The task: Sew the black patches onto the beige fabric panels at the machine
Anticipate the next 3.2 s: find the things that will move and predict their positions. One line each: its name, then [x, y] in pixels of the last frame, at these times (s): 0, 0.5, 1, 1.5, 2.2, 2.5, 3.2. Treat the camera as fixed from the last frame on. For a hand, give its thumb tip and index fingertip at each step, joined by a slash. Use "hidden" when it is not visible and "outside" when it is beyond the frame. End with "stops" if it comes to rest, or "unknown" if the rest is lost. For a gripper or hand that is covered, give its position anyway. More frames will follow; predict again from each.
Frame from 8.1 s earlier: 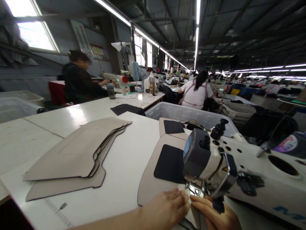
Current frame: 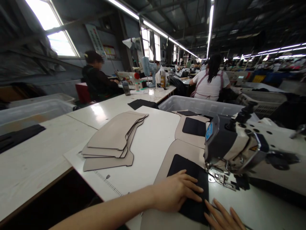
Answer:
beige fabric panel: [165, 176] [167, 170] [168, 166] [168, 167] [168, 167] [168, 167] [167, 171]
black patch: [190, 179] [188, 174] [188, 172] [188, 174] [188, 173] [188, 173] [190, 175]
left hand: [188, 199]/[208, 204] [200, 206]/[210, 198] [202, 201]/[204, 194] [200, 201]/[207, 194] [200, 201]/[206, 194] [200, 202]/[207, 195] [204, 206]/[211, 194]

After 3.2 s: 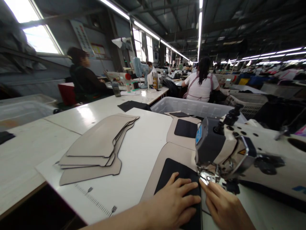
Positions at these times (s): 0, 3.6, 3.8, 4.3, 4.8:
beige fabric panel: [157, 179] [161, 168] [163, 165] [165, 156] [165, 156]
black patch: [181, 182] [181, 165] [181, 158] [182, 152] [181, 151]
left hand: [196, 216]/[203, 202] [195, 198]/[199, 181] [195, 188]/[198, 174] [193, 162]/[195, 168] [193, 177]/[198, 170]

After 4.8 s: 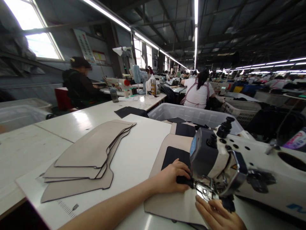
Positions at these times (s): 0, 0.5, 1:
beige fabric panel: [160, 166] [164, 180] [170, 174]
left hand: [189, 190]/[195, 182] [198, 217]/[196, 202] [191, 204]/[198, 201]
right hand: [212, 218]/[197, 205] [211, 213]/[197, 199] [218, 209]/[201, 201]

